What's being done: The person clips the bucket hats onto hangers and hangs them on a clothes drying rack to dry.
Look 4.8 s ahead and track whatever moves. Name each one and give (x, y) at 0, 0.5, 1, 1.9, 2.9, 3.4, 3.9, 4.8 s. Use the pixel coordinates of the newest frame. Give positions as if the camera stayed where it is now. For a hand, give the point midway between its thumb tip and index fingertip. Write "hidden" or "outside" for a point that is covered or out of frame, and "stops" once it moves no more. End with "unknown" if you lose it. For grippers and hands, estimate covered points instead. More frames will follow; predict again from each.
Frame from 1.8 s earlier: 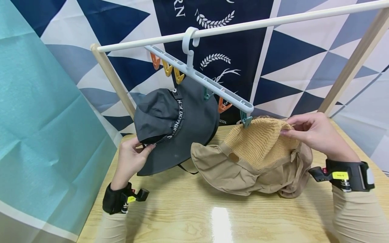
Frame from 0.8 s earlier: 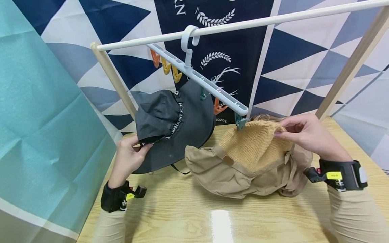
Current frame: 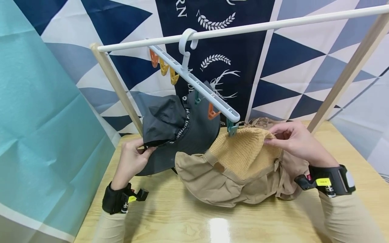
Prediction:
dark gray bucket hat with lettered band: (180, 128) (180, 128) (182, 128) (184, 129) (188, 126) (188, 127) (192, 127) (195, 125)
right hand: (271, 141) (268, 143) (268, 143) (267, 142) (267, 134) (273, 125) (280, 117) (259, 109)

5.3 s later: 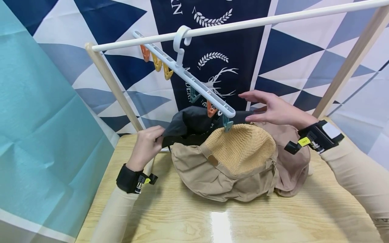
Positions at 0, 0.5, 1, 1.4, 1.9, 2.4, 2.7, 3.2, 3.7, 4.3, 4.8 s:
left hand: (167, 137) (170, 135) (174, 132) (181, 130) (184, 128) (184, 123) (185, 121) (186, 124) (186, 124) (181, 121) (177, 123)
right hand: (249, 108) (247, 111) (245, 116) (248, 119) (249, 116) (250, 114) (250, 115) stops

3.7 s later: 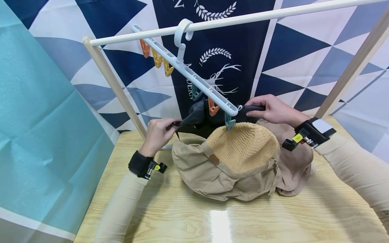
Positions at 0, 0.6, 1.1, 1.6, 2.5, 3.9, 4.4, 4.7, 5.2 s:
left hand: (186, 122) (181, 119) (178, 121) (183, 121) (190, 126) (193, 123) (193, 125) (193, 125) (183, 123)
right hand: (252, 114) (249, 115) (250, 114) (245, 107) (244, 118) (242, 117) (242, 117) (242, 117) (245, 112)

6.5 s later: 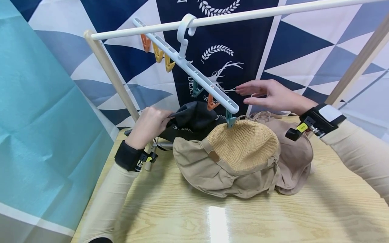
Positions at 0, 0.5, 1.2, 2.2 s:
right hand: (247, 95) (242, 90) (233, 86) (211, 84)

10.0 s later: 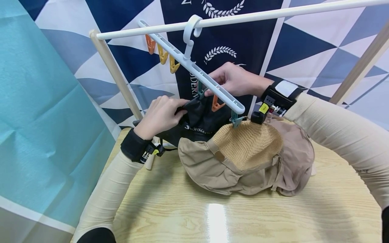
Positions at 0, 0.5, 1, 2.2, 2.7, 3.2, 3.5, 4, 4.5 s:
left hand: (194, 108) (196, 108) (196, 108) (184, 107) (179, 107) (169, 104) (166, 109) (166, 114) (166, 115)
right hand: (211, 93) (216, 86) (223, 86) (266, 90) (288, 89) (289, 95) (291, 101) (297, 106) (299, 111)

